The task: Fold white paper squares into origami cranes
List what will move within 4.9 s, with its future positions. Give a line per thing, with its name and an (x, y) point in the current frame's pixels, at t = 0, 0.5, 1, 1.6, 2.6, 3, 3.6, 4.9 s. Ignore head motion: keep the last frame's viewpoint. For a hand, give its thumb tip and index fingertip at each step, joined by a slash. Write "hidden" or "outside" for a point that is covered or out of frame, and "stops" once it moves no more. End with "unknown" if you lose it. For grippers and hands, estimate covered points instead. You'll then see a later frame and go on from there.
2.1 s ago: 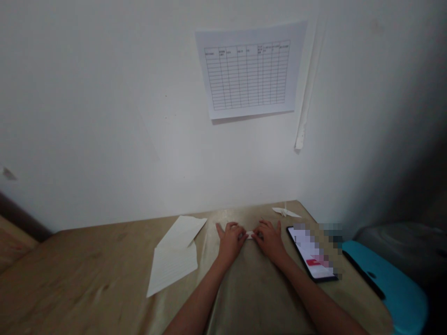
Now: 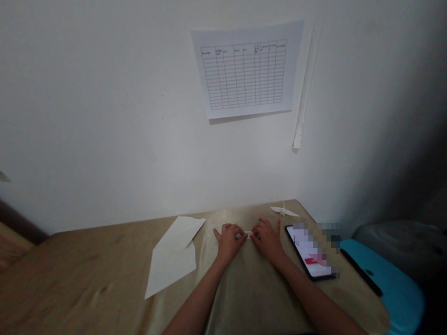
left hand: (246, 236)/(245, 237) (246, 237)/(244, 237) (247, 238)/(247, 234) (243, 239)/(246, 233) (247, 237)/(246, 234) (245, 239)/(245, 233) (238, 241)/(241, 233) (239, 239)/(242, 232)
right hand: (255, 234)/(253, 237) (254, 235)/(253, 237) (253, 235)/(251, 233) (260, 238)/(249, 230) (249, 235)/(251, 232) (253, 237)/(250, 231) (263, 238)/(250, 229) (257, 238)/(251, 231)

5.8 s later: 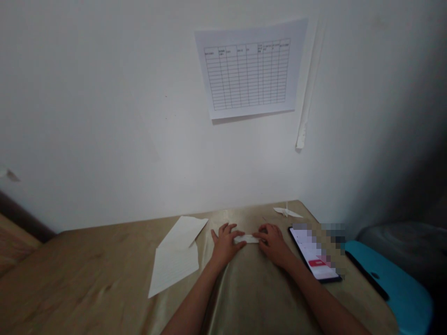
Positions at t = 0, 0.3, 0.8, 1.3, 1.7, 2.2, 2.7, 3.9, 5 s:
left hand: (244, 243)/(244, 234) (247, 246)/(246, 239) (248, 248)/(250, 240) (248, 248)/(251, 240) (249, 248)/(251, 240) (247, 242)/(250, 242) (245, 238)/(248, 233) unknown

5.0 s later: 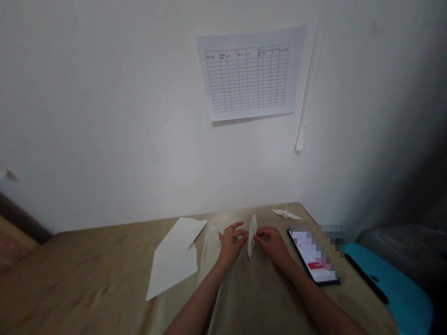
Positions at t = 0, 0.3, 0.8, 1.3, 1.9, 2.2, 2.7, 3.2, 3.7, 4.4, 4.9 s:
left hand: (246, 237)/(248, 235) (246, 237)/(249, 235) (246, 237)/(249, 236) (244, 237)/(247, 234) (245, 237)/(248, 234) (247, 238)/(248, 237) (248, 238)/(248, 237) (251, 240)/(252, 238) (254, 243)/(253, 237) (249, 241)/(250, 237) (251, 241)/(252, 241)

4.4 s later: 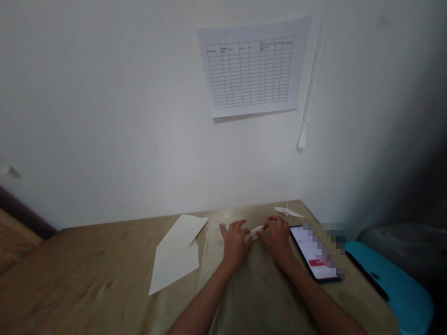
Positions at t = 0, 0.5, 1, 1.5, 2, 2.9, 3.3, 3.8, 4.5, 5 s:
right hand: (259, 231)/(262, 228) (260, 234)/(259, 233) (263, 232)/(261, 232) (263, 232)/(261, 234) (265, 233)/(262, 234) (261, 234)/(259, 232) (258, 235)/(256, 236) stops

